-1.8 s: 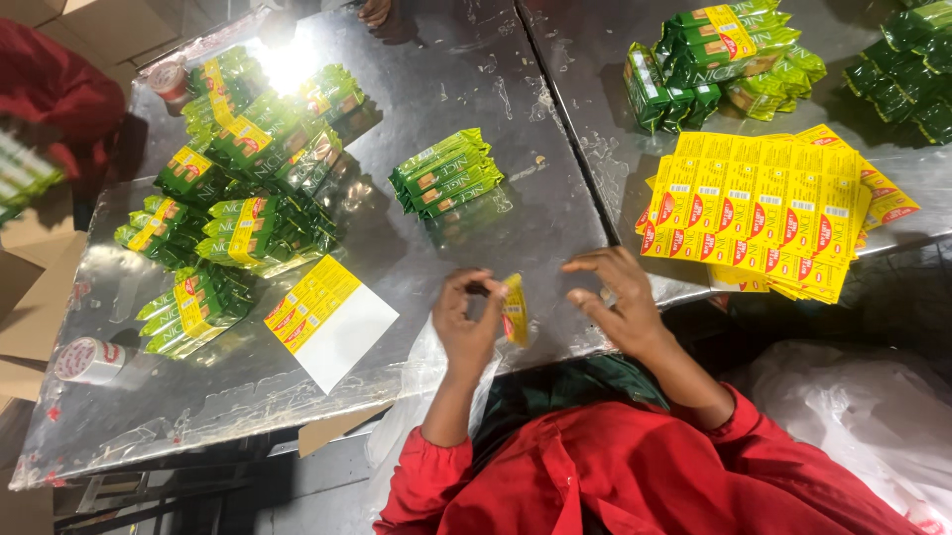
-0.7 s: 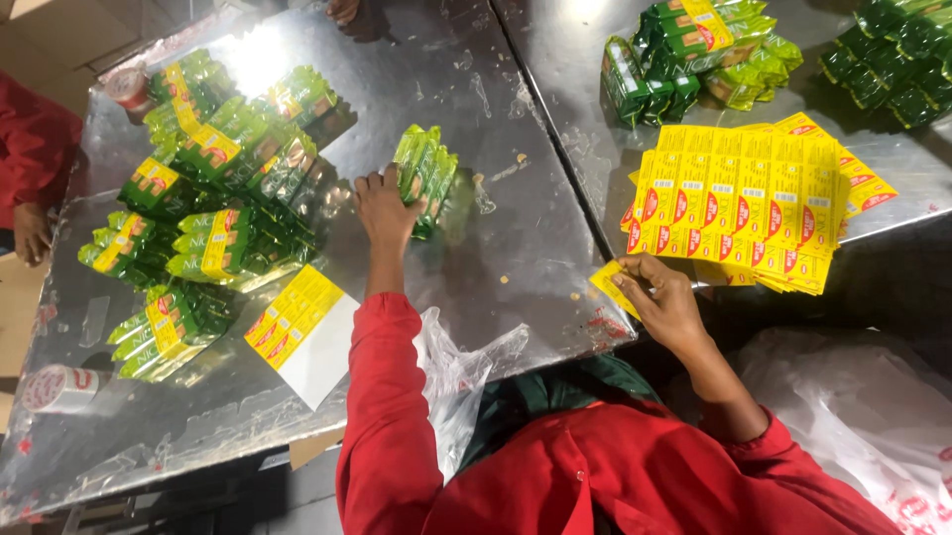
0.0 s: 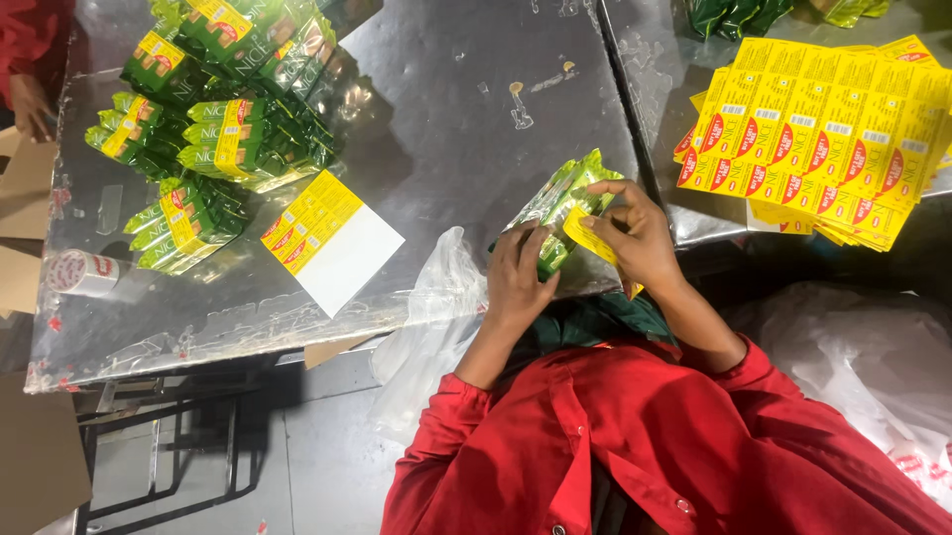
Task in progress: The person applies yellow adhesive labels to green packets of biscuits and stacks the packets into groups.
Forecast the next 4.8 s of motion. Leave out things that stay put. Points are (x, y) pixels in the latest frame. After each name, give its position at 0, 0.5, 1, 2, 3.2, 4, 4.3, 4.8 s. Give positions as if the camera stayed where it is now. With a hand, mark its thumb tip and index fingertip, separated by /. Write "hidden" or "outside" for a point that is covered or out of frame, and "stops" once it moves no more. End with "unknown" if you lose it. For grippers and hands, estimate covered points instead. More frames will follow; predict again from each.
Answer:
bundle of green biscuit packets: (562, 208) (558, 212) (562, 207) (548, 196) (445, 226) (162, 97) (132, 122) (132, 122)
yellow adhesive label: (595, 241) (581, 243) (582, 239) (552, 223) (451, 242) (147, 101) (99, 135) (99, 135)
white backing sheet with yellow labels: (332, 241) (332, 241) (332, 241) (332, 241) (332, 241) (332, 241) (323, 234) (443, 242)
left hand: (556, 270)/(546, 226) (557, 272)/(553, 230) (550, 268)/(549, 214) (529, 240)/(501, 193) (467, 255)/(435, 235) (243, 115)/(219, 120) (401, 206)/(344, 189) (490, 272)/(488, 229)
right hand: (588, 223)/(592, 193) (576, 224)/(581, 192) (575, 231)/(592, 187) (572, 206)/(584, 170) (543, 262)/(542, 226) (553, 264)/(556, 226) (554, 262)/(558, 225) (573, 228)/(556, 202)

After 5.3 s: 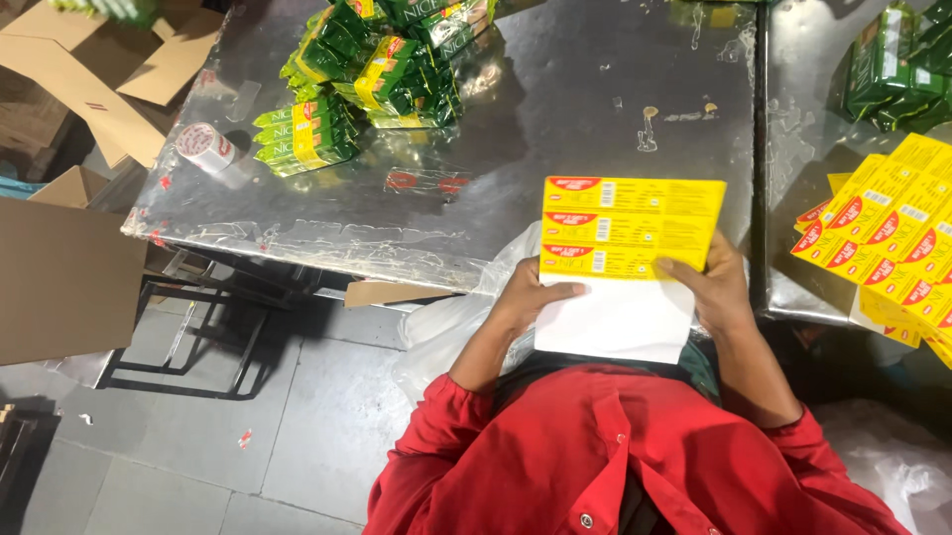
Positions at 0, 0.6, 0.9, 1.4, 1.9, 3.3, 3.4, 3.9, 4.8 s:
white backing sheet with yellow labels: (625, 267) (587, 278) (588, 287) (596, 299) (600, 319) (430, 218) stops
yellow adhesive label: (622, 263) (570, 261) (566, 264) (574, 274) (581, 285) (641, 216) (626, 221) (584, 196) (594, 219)
green biscuit bundle with yellow band: outside outside outside outside outside outside outside outside (617, 17)
left hand: (584, 286)/(580, 257) (581, 285)/(578, 267) (580, 290)/(576, 278) (588, 300)/(582, 291) (586, 308)/(574, 303) (519, 224)/(499, 209) (571, 227)/(571, 226) (590, 182)/(587, 182) (618, 200)/(611, 197)
right hand: (662, 259)/(676, 223) (583, 271)/(575, 251) (572, 281)/(579, 265) (588, 288)/(592, 275) (592, 293)/(592, 281) (686, 262)/(678, 253) (655, 272)/(651, 261) (917, 99)/(943, 89) (621, 32)/outside

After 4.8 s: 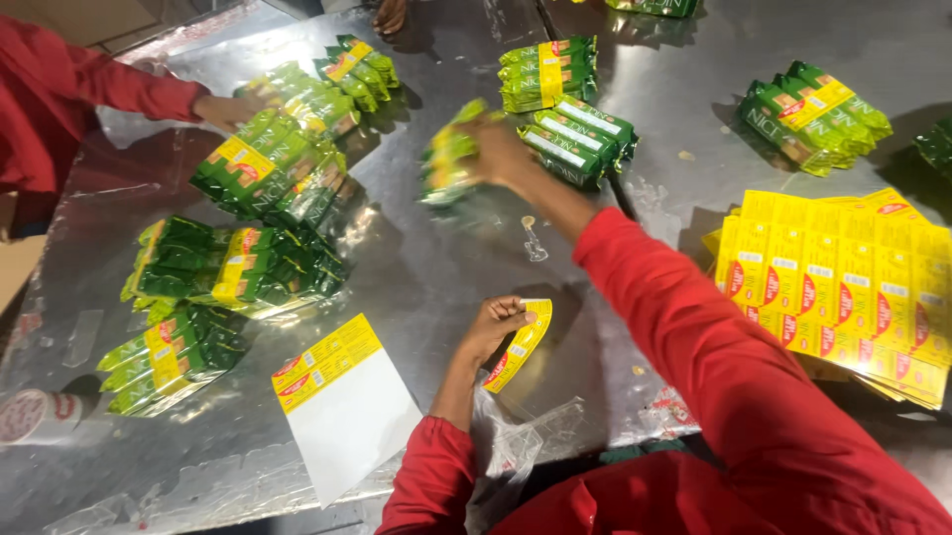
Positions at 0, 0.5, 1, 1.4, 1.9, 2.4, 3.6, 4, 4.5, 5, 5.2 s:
yellow adhesive label: (519, 343) (509, 340) (480, 339) (547, 386) (657, 348) (683, 392) (594, 400) (596, 397) (589, 410) (541, 365) (538, 358)
green biscuit bundle with yellow band: (454, 153) (354, 245) stops
bundle of green biscuit packets: (579, 141) (552, 164) (543, 274) (545, 281) (539, 267) (542, 344) (551, 389) (552, 378) (558, 376) (523, 360) (526, 359)
left hand: (533, 315)/(526, 314) (516, 314)/(512, 312) (483, 316)/(478, 320) (535, 331)/(537, 320) (551, 269)/(505, 243) (531, 363)/(513, 330) (559, 425)/(546, 398) (560, 425)/(551, 398) (548, 422)/(535, 382) (513, 388)/(479, 316) (519, 381)/(477, 316)
right hand: (464, 159)/(458, 123) (547, 175)/(583, 130) (530, 278)/(554, 244) (556, 347)/(556, 333) (671, 339)/(671, 334) (661, 358)/(668, 354) (577, 376)/(576, 378) (574, 373)/(573, 373) (571, 385)/(583, 359) (567, 372)/(569, 353) (571, 363)/(576, 343)

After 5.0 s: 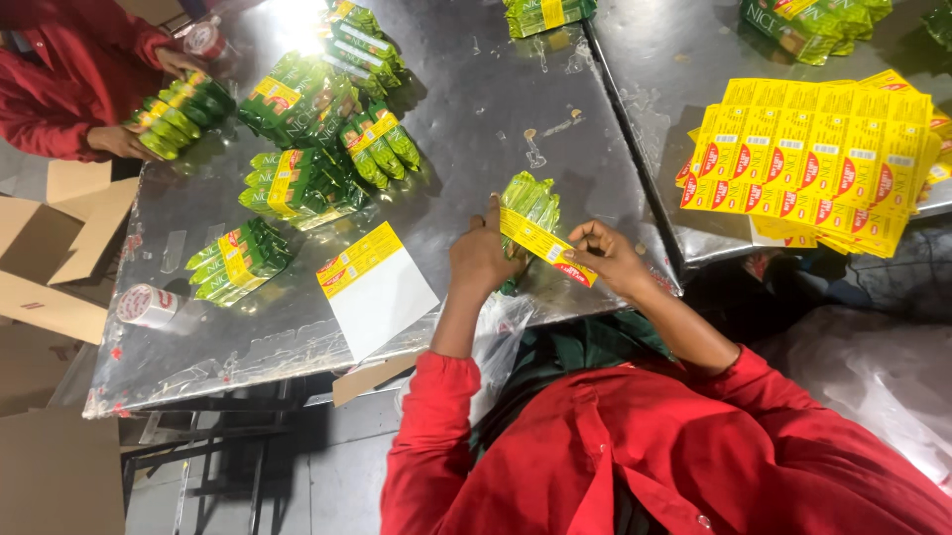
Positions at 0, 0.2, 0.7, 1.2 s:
yellow adhesive label: (546, 247) (543, 238) (542, 249) (517, 251)
bundle of green biscuit packets: (527, 226) (528, 221) (550, 231) (519, 226)
left hand: (519, 262)/(493, 197) (523, 254)/(491, 193) (548, 270)/(511, 234) (535, 274)/(492, 246)
right hand: (570, 256)/(573, 242) (573, 248)/(580, 231) (586, 235)/(596, 208) (527, 294)/(555, 213)

